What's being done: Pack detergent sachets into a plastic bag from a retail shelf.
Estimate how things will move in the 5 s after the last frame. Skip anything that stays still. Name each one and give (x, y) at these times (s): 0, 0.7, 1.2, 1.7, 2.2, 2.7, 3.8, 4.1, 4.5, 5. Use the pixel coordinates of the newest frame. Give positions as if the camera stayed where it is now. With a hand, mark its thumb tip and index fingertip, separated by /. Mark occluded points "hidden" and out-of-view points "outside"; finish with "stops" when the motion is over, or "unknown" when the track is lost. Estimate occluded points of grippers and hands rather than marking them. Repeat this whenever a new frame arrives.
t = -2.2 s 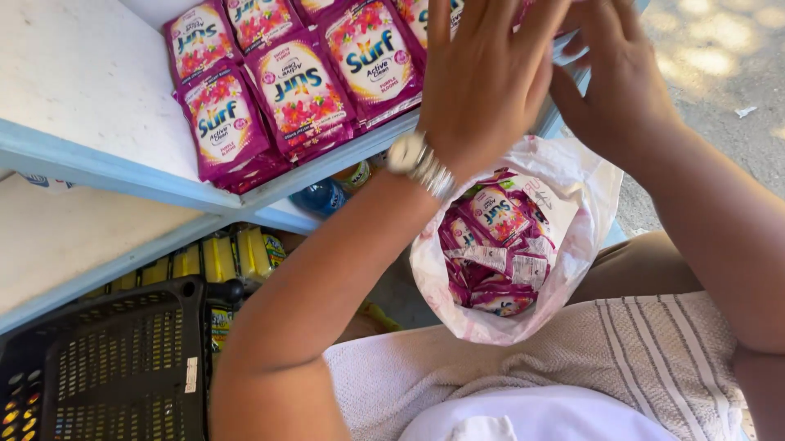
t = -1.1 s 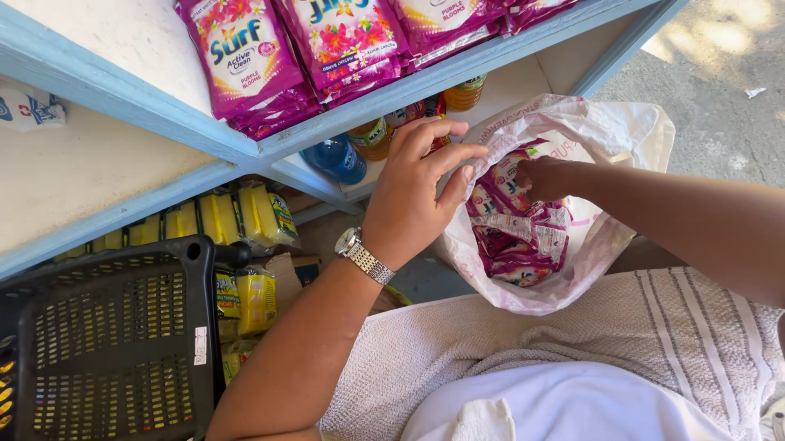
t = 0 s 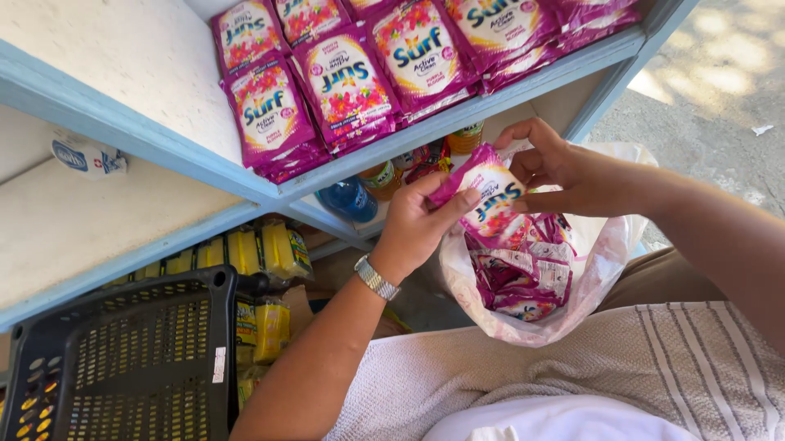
purple Surf detergent sachet strip: (486, 196) (488, 193) (470, 179) (497, 156) (505, 201) (497, 195) (490, 201) stops
left hand: (472, 197)/(473, 194) (483, 204)/(473, 179) (442, 177)/(443, 159) (475, 209)/(452, 143) (472, 201)/(476, 184) (463, 197)/(465, 174) (465, 201)/(464, 171) stops
right hand: (515, 209)/(492, 161) (511, 181)/(503, 172) (507, 206)/(506, 193) (519, 189)/(497, 173) (516, 193)/(489, 140) (519, 172)/(500, 146) (512, 182)/(498, 161) stops

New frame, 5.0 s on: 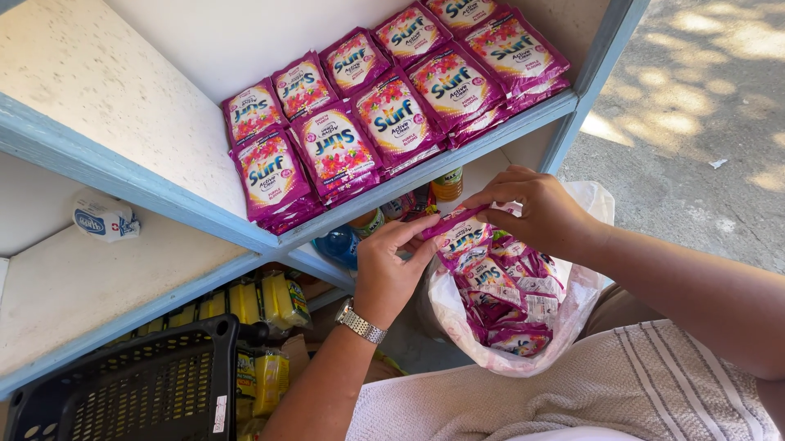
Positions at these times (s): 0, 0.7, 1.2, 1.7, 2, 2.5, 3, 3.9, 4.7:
purple Surf detergent sachet strip: (461, 236) (456, 231) (463, 225) (459, 231) (465, 241) (470, 234) (487, 224) (450, 240) (438, 232)
left hand: (442, 242)/(436, 217) (437, 239)/(431, 211) (443, 236)/(436, 207) (436, 234)/(433, 206) (439, 235)/(439, 223) (457, 246)/(441, 206) (488, 277)/(494, 263) (410, 212)/(455, 207) (426, 219)/(437, 205)
right hand: (482, 223)/(467, 205) (483, 215)/(469, 195) (487, 199)/(470, 176) (485, 211)/(470, 190) (484, 218)/(472, 206) (482, 223)/(477, 215) (507, 178)/(506, 173) (492, 272)/(468, 266) (458, 250)/(452, 205)

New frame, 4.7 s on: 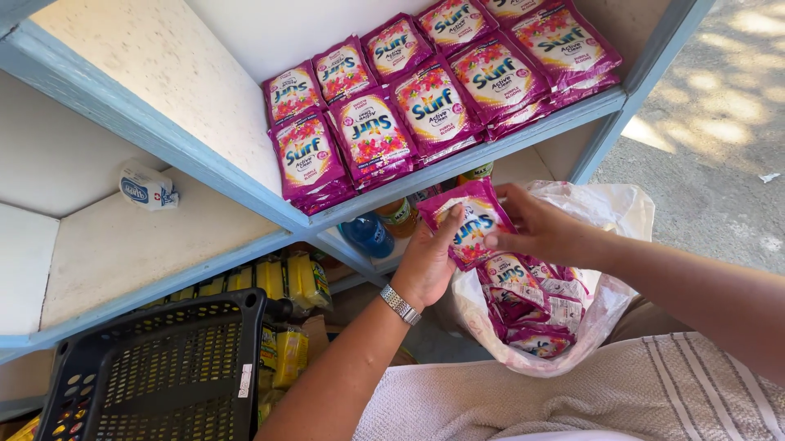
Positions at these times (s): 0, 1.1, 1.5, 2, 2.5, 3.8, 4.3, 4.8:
purple Surf detergent sachet strip: (469, 224) (475, 222) (478, 221) (508, 215) (497, 131) outside outside hidden
left hand: (458, 210)/(469, 197) (467, 227)/(467, 214) (441, 211)/(451, 211) (467, 235)/(475, 215) (447, 134)/(452, 114) outside outside (515, 141)/(513, 112)
right hand: (488, 243)/(484, 198) (494, 226)/(489, 223) (498, 224)/(499, 219) (540, 198)/(522, 198) (553, 122)/(533, 125) outside outside unknown

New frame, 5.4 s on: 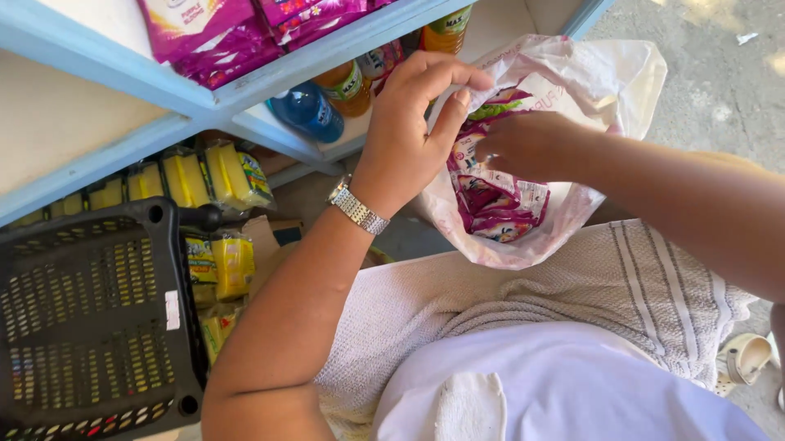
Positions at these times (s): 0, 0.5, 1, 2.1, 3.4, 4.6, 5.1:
purple Surf detergent sachet strip: (472, 157) (478, 157) (486, 152) (488, 156) (506, 74) (493, 77) (515, 121)
left hand: (466, 91)/(481, 84) (482, 126)/(495, 114) (468, 163)/(500, 109) (482, 169)/(496, 110) (502, 127)/(501, 103) (512, 158)/(465, 49) (508, 134)/(509, 102)
right hand: (492, 176)/(476, 167) (511, 176)/(513, 173) (510, 167)/(502, 159) (523, 128)/(503, 120) (537, 112)/(519, 85) (567, 127)/(550, 5) (567, 110)/(544, 70)

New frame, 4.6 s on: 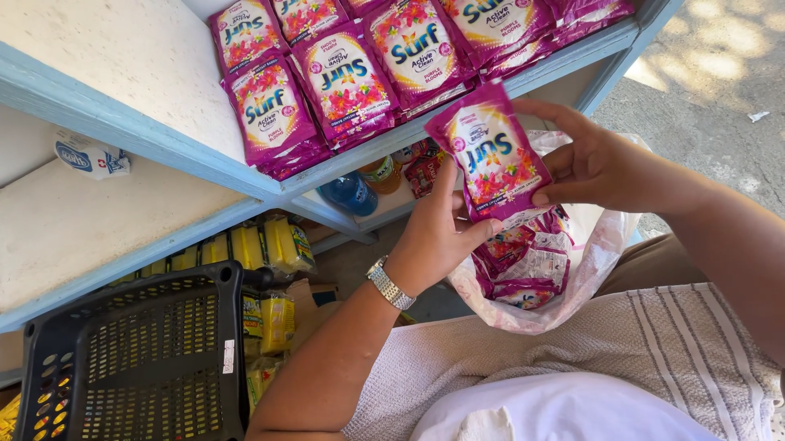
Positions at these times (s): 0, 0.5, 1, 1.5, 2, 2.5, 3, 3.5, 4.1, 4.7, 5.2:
purple Surf detergent sachet strip: (491, 157) (510, 192) (507, 187) (506, 193) (512, 197) (517, 184) (521, 175) (536, 190) (509, 202) (478, 185) (494, 194)
left hand: (499, 223)/(456, 143) (489, 205)/(487, 182) (477, 198)/(483, 164) (475, 190)/(481, 174) (494, 195)/(489, 173) (506, 211)/(495, 177) (515, 225)/(498, 173) (512, 204)/(537, 222) (440, 155)/(512, 177) (481, 184)/(478, 162) (508, 214)/(495, 182)
right hand: (543, 198)/(520, 110) (540, 186)/(518, 156) (532, 177)/(519, 153) (536, 175)/(528, 160) (520, 202)/(511, 187) (522, 174)/(514, 163) (523, 185)/(508, 168) (549, 136)/(537, 121) (521, 196)/(499, 178) (539, 221)/(509, 185) (524, 200)/(510, 167)

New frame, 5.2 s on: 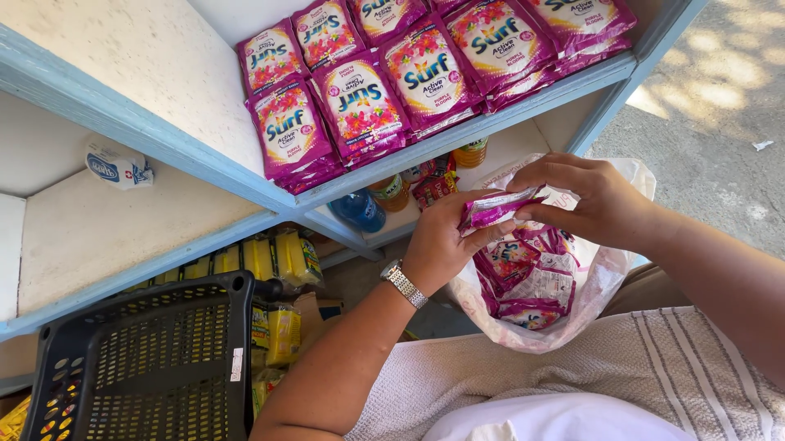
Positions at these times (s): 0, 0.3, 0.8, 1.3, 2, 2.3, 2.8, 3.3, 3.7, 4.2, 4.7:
purple Surf detergent sachet strip: (497, 211) (496, 217) (517, 226) (497, 216) (482, 198) (486, 201) (486, 193) (491, 184) (502, 186) (516, 231) (495, 213)
left hand: (511, 230)/(498, 200) (513, 229)/(501, 218) (527, 243)/(524, 211) (493, 201)/(505, 200) (493, 198)/(490, 183) (458, 174)/(474, 178) (449, 174)/(467, 177) (455, 177)/(466, 174) (479, 207)/(478, 185) (486, 202)/(510, 205) (481, 191)/(488, 182)
right hand: (526, 218)/(512, 186) (520, 217)/(512, 198) (523, 186)/(515, 174) (520, 196)/(503, 174) (516, 201)/(502, 190) (515, 210)/(505, 201) (520, 197)/(508, 190) (520, 198)/(522, 156) (535, 184)/(533, 148) (535, 184)/(520, 153) (519, 192)/(506, 162)

